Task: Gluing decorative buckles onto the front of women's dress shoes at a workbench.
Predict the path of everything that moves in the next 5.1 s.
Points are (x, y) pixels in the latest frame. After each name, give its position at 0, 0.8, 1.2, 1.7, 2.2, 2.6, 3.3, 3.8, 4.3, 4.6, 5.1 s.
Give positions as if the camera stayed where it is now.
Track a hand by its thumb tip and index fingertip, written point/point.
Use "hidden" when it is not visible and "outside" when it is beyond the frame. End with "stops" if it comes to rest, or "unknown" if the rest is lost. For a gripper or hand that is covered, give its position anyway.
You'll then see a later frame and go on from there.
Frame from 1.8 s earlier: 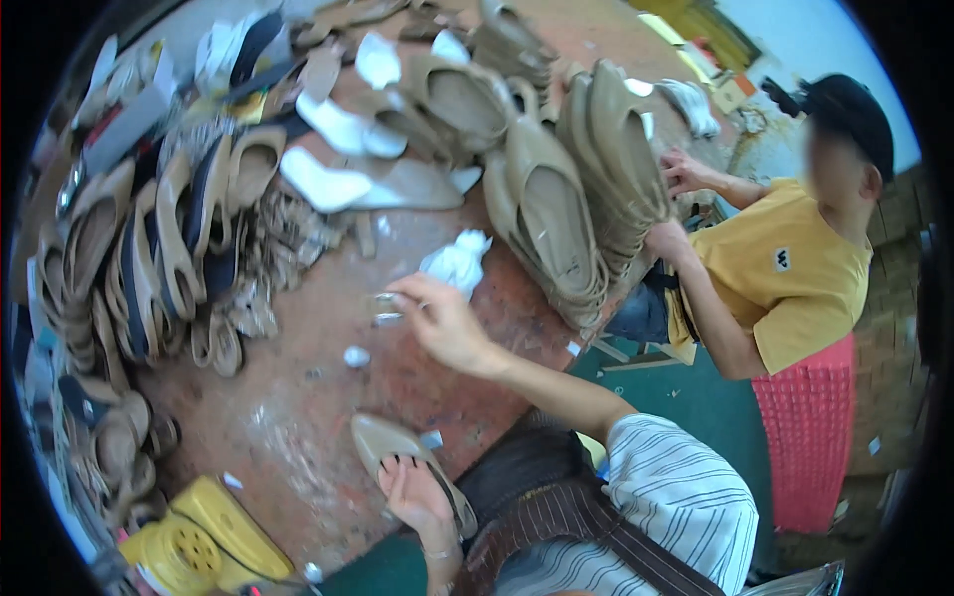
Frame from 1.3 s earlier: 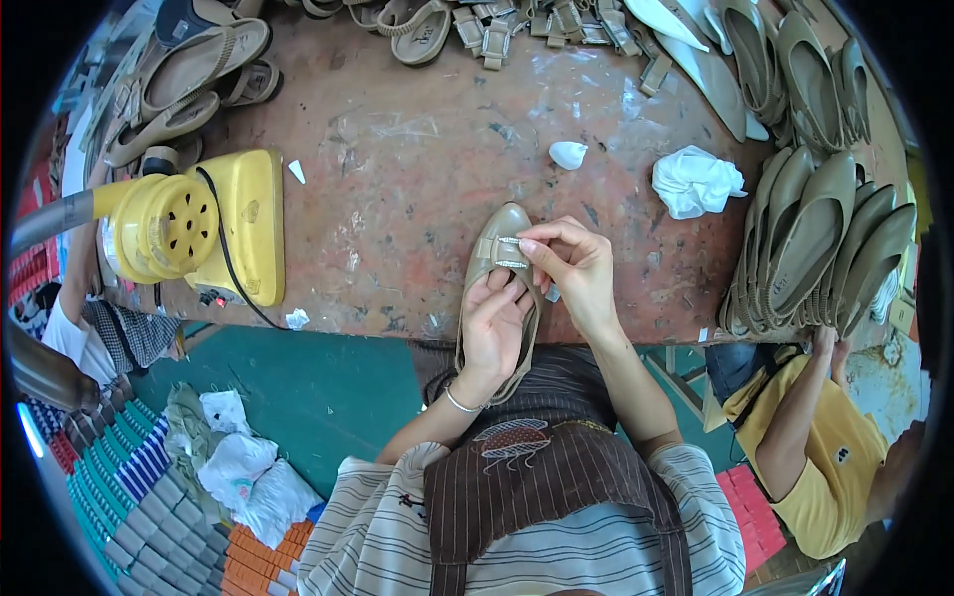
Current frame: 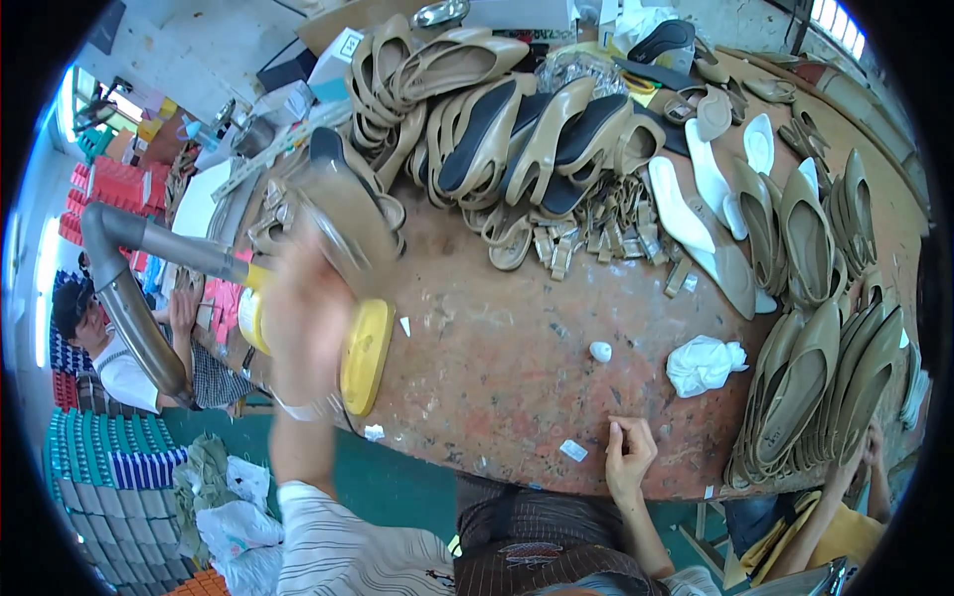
small white glue bottle: (601, 352) (601, 352) (601, 352) (601, 352) (601, 352) (601, 352) (601, 352) (601, 352) (614, 368) (600, 436) (588, 440)
beige slingback shoe: (343, 223) (393, 58) (395, 57) (395, 57) (395, 57) (395, 57) hidden hidden hidden hidden hidden
beige slingback shoe: hidden hidden hidden hidden hidden (524, 225) (541, 344) (548, 456) (552, 443) (546, 448) (543, 444)
beige slingback shoe: hidden hidden hidden hidden hidden (464, 256) (472, 382) stops
beige slingback shoe: hidden hidden hidden hidden hidden (392, 261) (419, 384) (423, 397) stops
beige slingback shoe: hidden hidden hidden hidden hidden (352, 316) (377, 390) stops
left hand: (296, 251)/(314, 215) (419, 92)/(352, 73) (520, 143)/(471, 125) (523, 155)/(473, 108) (501, 152)/(463, 112) (391, 350)/(347, 287) (460, 449)/(475, 433) (528, 496)/(534, 471) (566, 443)/(562, 417) (559, 457)/(558, 430) (573, 458)/(564, 433)
right hand: (617, 427)/(615, 423) (613, 434)/(610, 427) (611, 437)/(610, 432) (659, 405)/(656, 400) (566, 120)/(577, 116) (464, 344)/(497, 239) (533, 406)/(524, 382) (612, 419)/(618, 408) (601, 372)/(608, 359) (593, 447)/(602, 428) (586, 451)/(595, 432)

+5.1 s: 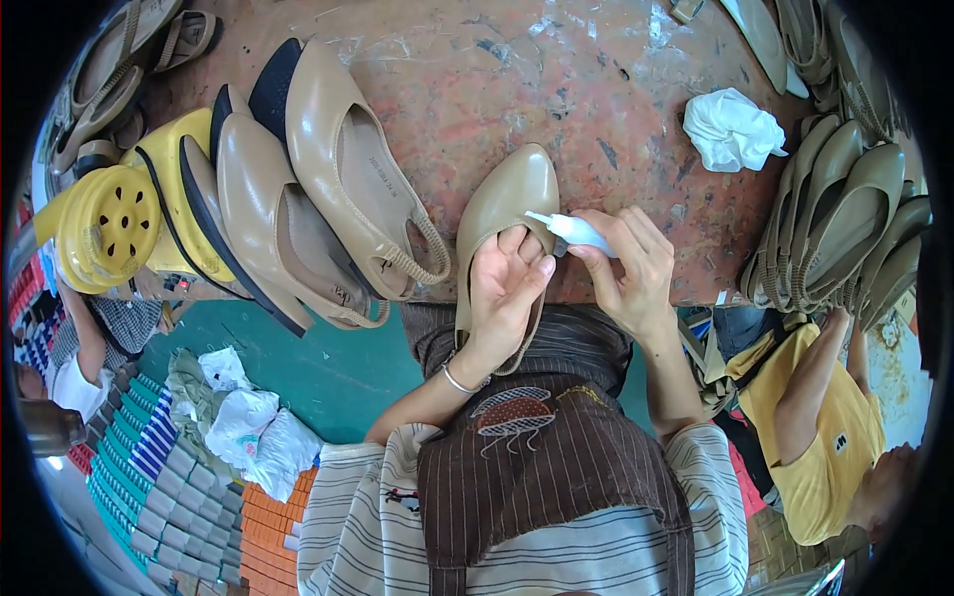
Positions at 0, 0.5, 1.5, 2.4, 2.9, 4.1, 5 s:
small white glue bottle: (577, 232) (573, 227) (576, 225) (638, 140) (589, 111) stops
beige slingback shoe: (505, 247) (506, 246) (505, 246) (509, 243) (505, 251) (505, 254) (506, 276)
beige rhinestone bow buckle: hidden hidden hidden hidden hidden (531, 205) (527, 251)
left hand: (555, 261)/(533, 219) (555, 261)/(534, 228) (555, 257)/(533, 223) (546, 259)/(527, 240) (533, 261)/(519, 250) (521, 232)/(529, 205) (514, 248)/(530, 232)
right hand: (573, 246)/(583, 216) (573, 242)/(584, 218) (578, 242)/(589, 219) (623, 159)/(625, 126) (660, 15)/outside (560, 208)/(558, 201) (604, 206)/(609, 215)

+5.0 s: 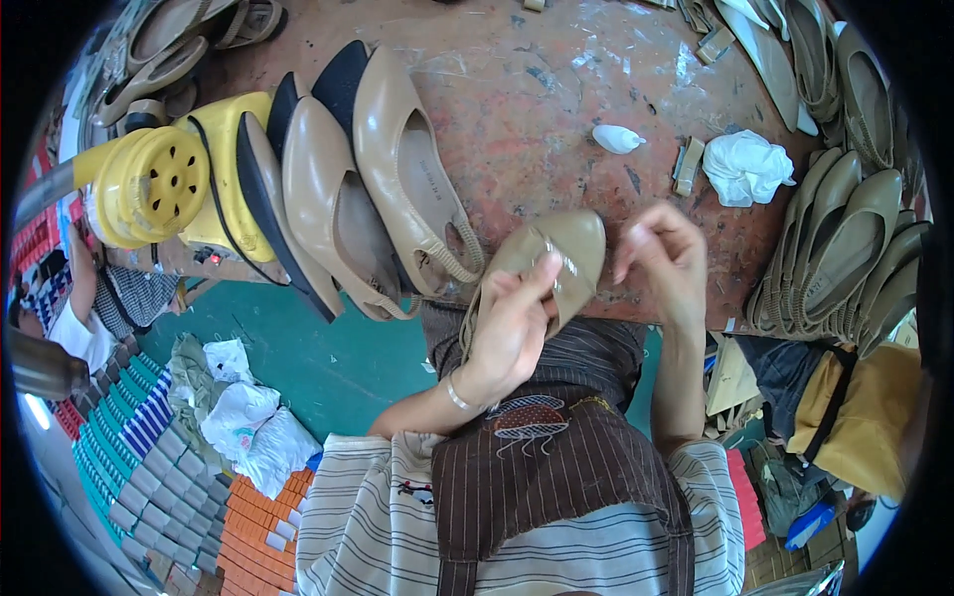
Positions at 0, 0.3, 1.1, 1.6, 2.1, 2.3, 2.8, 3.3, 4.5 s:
small white glue bottle: (617, 139) (617, 139) (645, 164) (650, 256) (623, 241) (620, 237) (615, 236) (613, 234) (617, 126)
beige slingback shoe: (537, 280) (448, 324) hidden hidden hidden hidden hidden hidden hidden
beige slingback shoe: (411, 170) (411, 170) (443, 164) (563, 252) (547, 251) stops
left hand: (544, 257)/(558, 244) (300, 308)/(303, 214) (389, 149)/(402, 62) (539, 298)/(536, 232) (580, 255)/(578, 212) (582, 258)/(581, 216) (582, 254)/(583, 221) (581, 255)/(586, 220) (569, 256)/(561, 216)
right hand: (625, 226)/(629, 235) (641, 187)/(648, 170) (622, 170)/(636, 155) (628, 260)/(634, 235) (618, 254)/(627, 231) (618, 253)/(625, 230) (617, 252)/(624, 232) (615, 250)/(624, 232) (667, 181)/(687, 160)

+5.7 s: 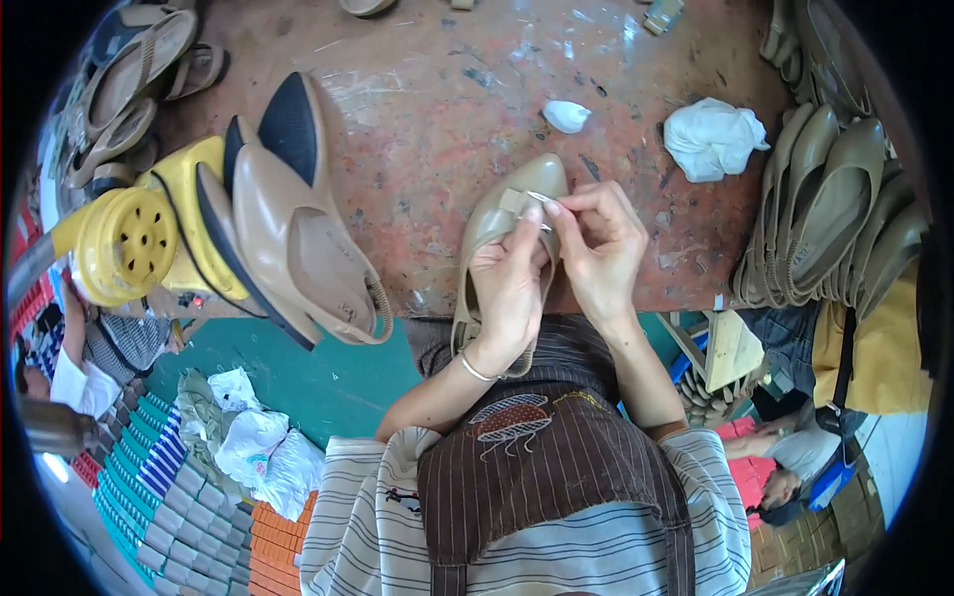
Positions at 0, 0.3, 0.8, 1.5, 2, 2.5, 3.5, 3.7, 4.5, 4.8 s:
small white glue bottle: (565, 115) (565, 115) (565, 115) (605, 134) (589, 224) (576, 213) (571, 207) (564, 207) (585, 104) (571, 93)
beige slingback shoe: (507, 256) (527, 315) hidden hidden hidden hidden hidden hidden hidden hidden
beige slingback shoe: (306, 249) (306, 249) (306, 249) (519, 271) (517, 258) (521, 246) (521, 245) (519, 245) (518, 246) (513, 252)
beige rhinestone bow buckle: (529, 209) (534, 311) hidden hidden hidden hidden hidden hidden hidden hidden
left hand: (531, 216)/(539, 216) (523, 296)/(539, 278) unknown
right hand: (557, 206)/(561, 210) (654, 206)/(644, 206) (609, 192)/(623, 166) (585, 131)/(594, 122) (581, 238)/(583, 207) (580, 229)/(584, 203) (580, 223)/(587, 209) (575, 224)/(582, 209) (579, 128)/(582, 100) (651, 86)/(656, 62)

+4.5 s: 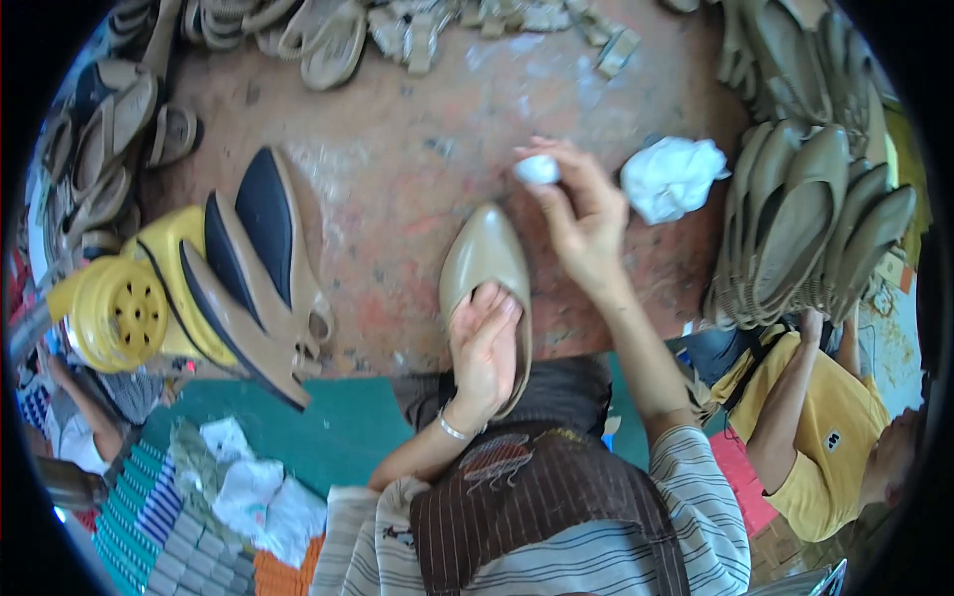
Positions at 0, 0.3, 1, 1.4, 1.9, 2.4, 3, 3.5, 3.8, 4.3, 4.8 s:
small white glue bottle: (537, 170) (522, 161) (522, 161) (522, 161) (522, 161) (522, 161) (531, 157) (605, 229) (597, 266) (557, 276) (532, 268)
beige slingback shoe: (486, 302) (481, 307) (491, 300) (492, 301) (493, 305) (442, 338) hidden hidden hidden hidden hidden
beige slingback shoe: (280, 238) (280, 238) (280, 238) (280, 238) (280, 238) (280, 238) (280, 238) (249, 270) (473, 320) (473, 310) (474, 298)
beige rhinestone bow buckle: (617, 52) (617, 52) (514, 266) (492, 261) (491, 259) (396, 387) hidden hidden hidden hidden hidden
left hand: (510, 306)/(485, 292) (501, 308)/(482, 294) (501, 285)/(503, 260) (505, 290)/(508, 264) (496, 270)/(501, 252) (428, 407)/(421, 336) (291, 235)/(246, 183) (231, 265)/(129, 225) (449, 317)/(428, 247) (483, 299)/(470, 264) (509, 301)/(487, 259)
right hand: (535, 186)/(536, 158) (605, 133)/(608, 109) (538, 264)/(533, 251) (517, 252)/(516, 248) (515, 257)/(533, 246) (592, 195)/(595, 175) (520, 167)/(534, 133) (576, 218)/(580, 197) (569, 265)/(577, 240) (546, 282)/(549, 255) (538, 278)/(542, 252)

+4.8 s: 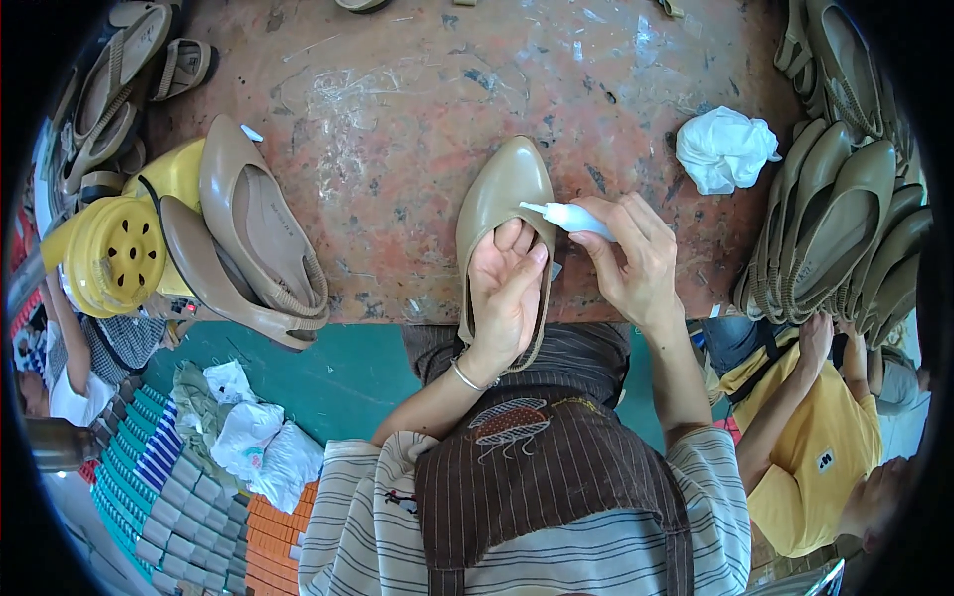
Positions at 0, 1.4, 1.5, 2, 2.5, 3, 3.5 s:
small white glue bottle: (575, 219) (567, 217) (570, 217) (597, 95) (590, 85) stops
beige rhinestone bow buckle: hidden hidden hidden outside outside (525, 199) (507, 199)
left hand: (543, 253)/(524, 205) (539, 255)/(528, 204) (540, 252)/(529, 203) (534, 252)/(515, 234) (529, 249)/(517, 213) (530, 238)/(530, 208) (528, 236)/(530, 203)
right hand: (577, 232)/(585, 205) (581, 232)/(584, 210) (583, 233)/(586, 212) (595, 109)/(599, 73) (678, 9)/outside (555, 194)/(556, 185) (535, 193)/(536, 189)

